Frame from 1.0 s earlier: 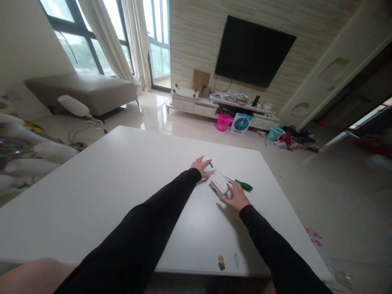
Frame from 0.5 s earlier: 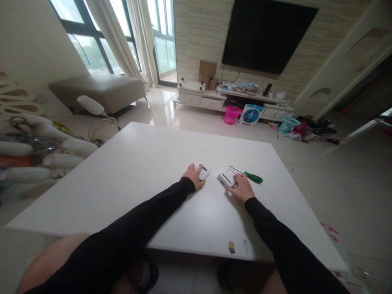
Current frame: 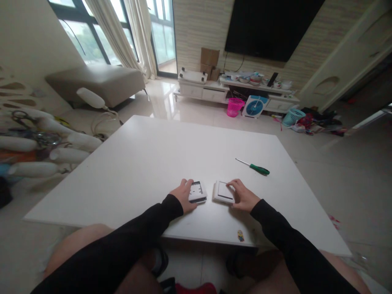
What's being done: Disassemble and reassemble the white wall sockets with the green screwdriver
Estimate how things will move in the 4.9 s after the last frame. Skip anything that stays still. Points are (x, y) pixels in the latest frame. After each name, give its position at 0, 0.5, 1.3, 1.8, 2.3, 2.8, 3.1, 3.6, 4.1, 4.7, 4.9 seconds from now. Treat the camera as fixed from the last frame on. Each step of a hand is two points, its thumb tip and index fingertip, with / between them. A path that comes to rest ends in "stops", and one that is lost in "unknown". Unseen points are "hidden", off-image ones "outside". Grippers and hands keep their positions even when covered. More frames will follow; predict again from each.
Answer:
white wall socket box with plug holes: (197, 192) (198, 195) (199, 197) (196, 190) (198, 192) (167, 177) (163, 176) (157, 174) stops
white wall switch box with dark inner plate: (224, 193) (223, 191) (223, 191) (227, 188) (227, 190) (225, 190) (215, 195) (203, 200) (204, 200) stops
white square cover frame: hidden hidden hidden hidden hidden hidden hidden (203, 200) (186, 182) stops
left hand: (196, 204)/(194, 183) (193, 208)/(193, 187) (194, 210)/(194, 187) (200, 202)/(188, 183) (194, 205)/(203, 181) (165, 188)/(170, 169) (170, 192)/(176, 163) (203, 213)/(206, 185) (193, 190)/(187, 173) (197, 200)/(201, 181) (203, 211)/(208, 188)
right hand: (232, 204)/(226, 187) (230, 202)/(225, 183) (229, 201)/(224, 183) (230, 198)/(229, 179) (238, 200)/(225, 180) (224, 201)/(226, 179) (211, 204)/(220, 180) (207, 218)/(208, 188) (209, 214)/(209, 185) (212, 210)/(210, 185) (211, 210)/(210, 186)

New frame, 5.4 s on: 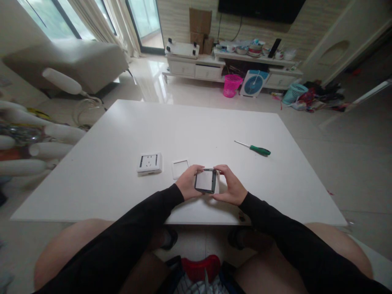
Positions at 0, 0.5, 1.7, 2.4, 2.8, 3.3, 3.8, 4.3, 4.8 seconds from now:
green screwdriver: (255, 149) (253, 149) (254, 160) (236, 171) (237, 169) (238, 171) (240, 173) (237, 174) (238, 171)
small white rocker plate: hidden hidden hidden hidden hidden hidden (207, 186) (213, 165) (226, 150)
right hand: (212, 192)/(213, 168) (257, 154)/(257, 149) (261, 156)/(262, 153) (240, 172)/(242, 164) (241, 163)/(245, 164) (243, 165)/(247, 168) (244, 169)/(248, 169) (243, 165)/(246, 171) (245, 164)/(248, 166)

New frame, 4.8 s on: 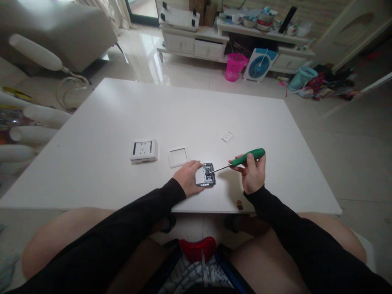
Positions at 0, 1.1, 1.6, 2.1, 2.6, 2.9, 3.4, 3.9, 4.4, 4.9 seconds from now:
white wall switch box with dark inner plate: (205, 175) (206, 174) (205, 175) (205, 175) (202, 176) (201, 179) (198, 186) (202, 184) (205, 169) (205, 173)
green screwdriver: (241, 160) (234, 159) (249, 154) (248, 155) (253, 150) (253, 148) (249, 151) (248, 154) (272, 167) (252, 179)
small white rocker plate: (200, 176) (200, 175) (200, 175) (202, 174) (205, 168) (206, 173) (204, 185) (203, 181) (204, 169) (205, 173)
left hand: (205, 187)/(204, 168) (208, 186)/(205, 168) (203, 187)/(204, 168) (201, 186)/(203, 166) (195, 166)/(208, 164) (204, 176)/(206, 169) (204, 179)/(201, 173) (205, 194)/(203, 169) (207, 182)/(205, 162) (206, 185)/(207, 165)
right hand: (249, 152)/(251, 155) (240, 148)/(241, 155) (256, 144)/(258, 148) (252, 145)/(254, 146) (270, 136)/(260, 138) (269, 136)/(263, 138) (261, 142)/(259, 144) (255, 145)/(259, 147) (282, 167)/(292, 157) (244, 184)/(261, 171)

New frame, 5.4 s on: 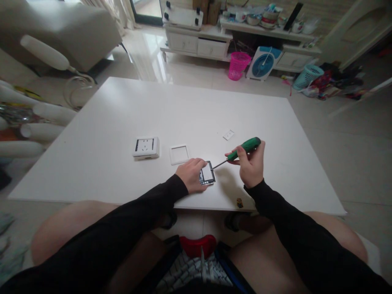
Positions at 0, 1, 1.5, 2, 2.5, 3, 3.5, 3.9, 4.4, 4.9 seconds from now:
green screwdriver: (239, 152) (241, 155) (242, 158) (242, 158) (239, 161) (233, 163) (248, 153) (259, 151) (274, 149) (273, 151)
small white rocker plate: (228, 135) (228, 135) (228, 135) (228, 135) (228, 135) (228, 135) (228, 135) (228, 135) (228, 135) (220, 132)
small white rocker plate: (207, 171) (207, 172) (207, 172) (206, 173) (207, 173) (201, 167) (196, 161) (192, 149) (217, 136) (207, 136)
left hand: (209, 183)/(207, 167) (209, 184)/(210, 164) (209, 184)/(209, 164) (208, 184)/(210, 164) (208, 184)/(211, 165) (211, 183)/(211, 166) (198, 164)/(200, 158) (198, 149)/(197, 143) (215, 129)/(217, 127) (215, 144)/(222, 142)
right hand: (237, 147)/(245, 147) (237, 150)/(247, 151) (247, 148)/(252, 153) (242, 152)/(250, 154) (245, 149)/(248, 157) (240, 150)/(241, 159) (257, 142)/(259, 148) (268, 136)/(269, 142) (284, 130)/(281, 138) (283, 132)/(280, 138)

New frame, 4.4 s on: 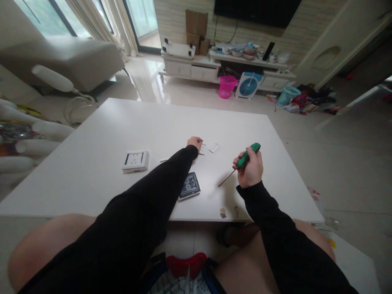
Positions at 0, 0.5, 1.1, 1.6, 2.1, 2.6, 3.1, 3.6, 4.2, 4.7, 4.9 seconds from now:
green screwdriver: (243, 161) (242, 162) (235, 162) (231, 163) (212, 165) (207, 167) (207, 170) (206, 167) (200, 165) (201, 163) (204, 164)
small white rocker plate: (214, 148) (205, 146) (190, 146) stops
small white rocker plate: (203, 149) (193, 149) (179, 149) stops
left hand: (201, 143)/(203, 141) (200, 157)/(208, 154) (174, 194)/(195, 182) (184, 194)/(187, 166) (192, 193)/(193, 172) stops
right hand: (248, 145)/(249, 151) (247, 146)/(247, 151) (235, 149)/(239, 151) (230, 151)/(234, 151) (208, 168)/(215, 153) (202, 172)/(208, 156) (199, 176)/(208, 163) (200, 174)/(205, 155) (196, 167)/(199, 150) (200, 169)/(199, 147) (198, 162)/(203, 155)

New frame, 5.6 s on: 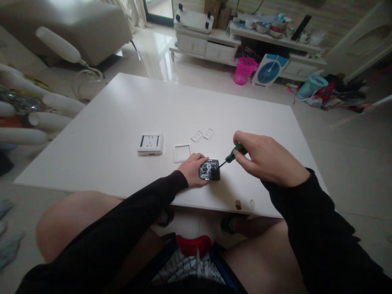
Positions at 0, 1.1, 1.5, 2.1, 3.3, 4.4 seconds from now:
green screwdriver: (233, 155) (233, 158) (234, 148) (234, 145) (232, 145) (235, 149)
left hand: (208, 181)/(211, 160) (208, 181)/(210, 161) (207, 174)/(210, 153) (207, 174)/(210, 153) (229, 153)/(232, 151) (207, 177)/(215, 158)
right hand: (233, 152)/(235, 151) (231, 152)/(233, 149) (230, 140)/(236, 138) (231, 137)/(238, 137) (232, 148)/(226, 138) (234, 153)/(236, 135)

